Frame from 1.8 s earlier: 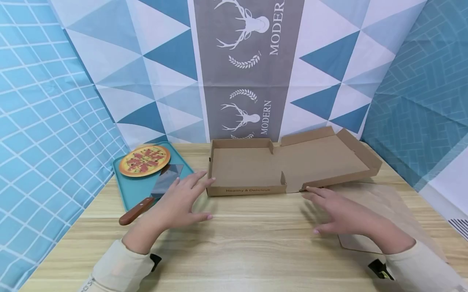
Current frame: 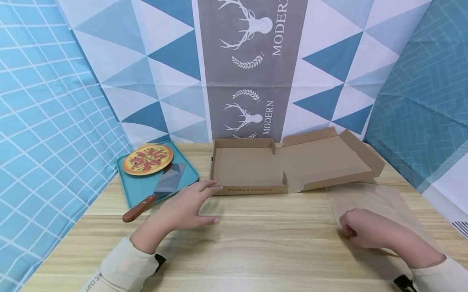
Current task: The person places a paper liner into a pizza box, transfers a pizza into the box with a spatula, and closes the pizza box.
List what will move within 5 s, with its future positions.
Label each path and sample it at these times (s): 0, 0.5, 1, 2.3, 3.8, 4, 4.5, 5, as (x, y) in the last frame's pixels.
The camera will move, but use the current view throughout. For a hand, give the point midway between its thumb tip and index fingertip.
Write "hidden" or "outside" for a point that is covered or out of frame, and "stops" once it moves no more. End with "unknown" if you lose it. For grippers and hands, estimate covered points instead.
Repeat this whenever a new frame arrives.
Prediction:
brown paper liner: (376, 207) (364, 197) (352, 188) (363, 178) (296, 160) (272, 160) (260, 149) (257, 153)
right hand: (350, 237) (364, 226) (376, 193) (379, 139) (309, 146) (308, 153) (308, 159) (296, 141)

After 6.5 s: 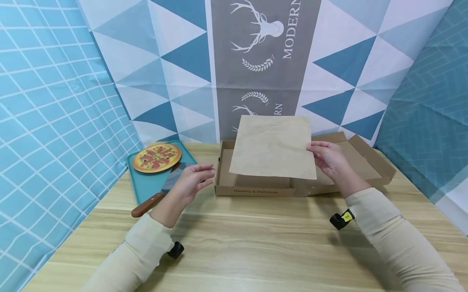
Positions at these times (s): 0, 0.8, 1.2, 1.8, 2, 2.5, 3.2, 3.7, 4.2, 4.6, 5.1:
brown paper liner: (273, 147) (271, 150) (266, 154) (258, 159) (256, 159) (254, 158) (251, 162) (251, 166) stops
left hand: (208, 169) (210, 177) (211, 180) stops
right hand: (305, 145) (300, 147) (292, 149) (283, 152) (281, 151) (279, 149) (273, 152) (276, 160) (283, 161) (287, 162) (282, 167)

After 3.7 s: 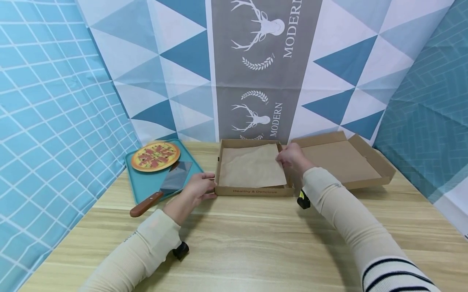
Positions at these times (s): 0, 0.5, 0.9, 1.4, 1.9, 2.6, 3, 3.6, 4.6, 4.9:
metal spatula with wooden handle: (166, 188) (166, 188) (166, 188) (166, 188) (166, 188) (166, 188) (166, 187) (163, 187) (200, 177) (215, 178)
left hand: (211, 180) (211, 181) (211, 180) (210, 180) (207, 179) (166, 201) (145, 207) (139, 204) (173, 193) (189, 194)
right hand: (275, 159) (282, 160) (287, 161) (282, 167) (272, 175) (269, 179) (269, 181) (268, 181) (241, 183) (219, 189)

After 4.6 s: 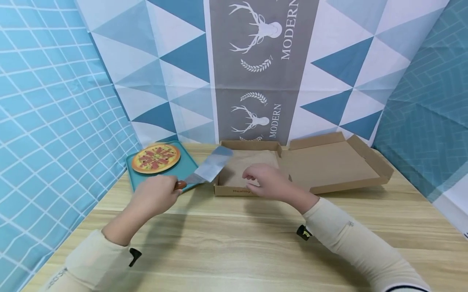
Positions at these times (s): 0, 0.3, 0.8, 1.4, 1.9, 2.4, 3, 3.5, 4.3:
metal spatula with wooden handle: (198, 177) (213, 178) (247, 174) (238, 163) (227, 155) (198, 163) (169, 180) (146, 193) (131, 198)
left hand: (173, 194) (189, 194) (201, 202) (197, 198) (189, 190) (171, 187) (140, 199) (114, 211) (98, 215)
right hand: (240, 183) (218, 189) (215, 196) (208, 190) (198, 181) (200, 180) (192, 189) (192, 188) (189, 185)

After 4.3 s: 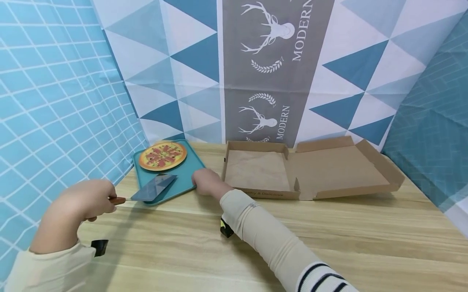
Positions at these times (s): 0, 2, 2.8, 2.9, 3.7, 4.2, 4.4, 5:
metal spatula with wooden handle: (141, 195) (139, 193) (148, 183) (150, 182) (158, 177) (160, 174) stops
round pizza: (163, 157) (163, 157) (164, 158) (165, 158) (172, 155) stops
left hand: (107, 211) (108, 206) (129, 193) (130, 192) (141, 185) (142, 182) (142, 183) (139, 189)

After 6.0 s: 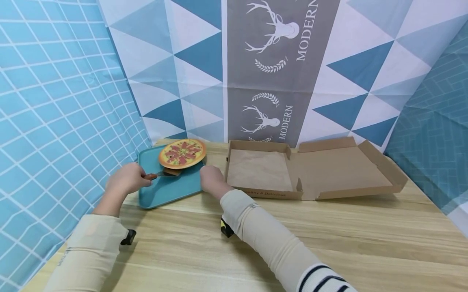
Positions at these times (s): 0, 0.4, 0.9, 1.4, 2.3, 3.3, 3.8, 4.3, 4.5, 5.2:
metal spatula with wooden handle: (167, 172) (170, 169) (179, 165) (190, 166) (212, 168) (228, 169) (233, 169) (236, 173) stops
round pizza: (182, 153) (187, 148) (196, 145) (209, 146) (233, 150) (253, 155) (258, 159) (260, 165) stops
left hand: (140, 187) (141, 182) (149, 180) (159, 180) (180, 180) (197, 175) (204, 174) (209, 178) stops
right hand: (199, 181) (204, 181) (205, 179) (223, 180) (269, 177) (298, 183) (298, 186) stops

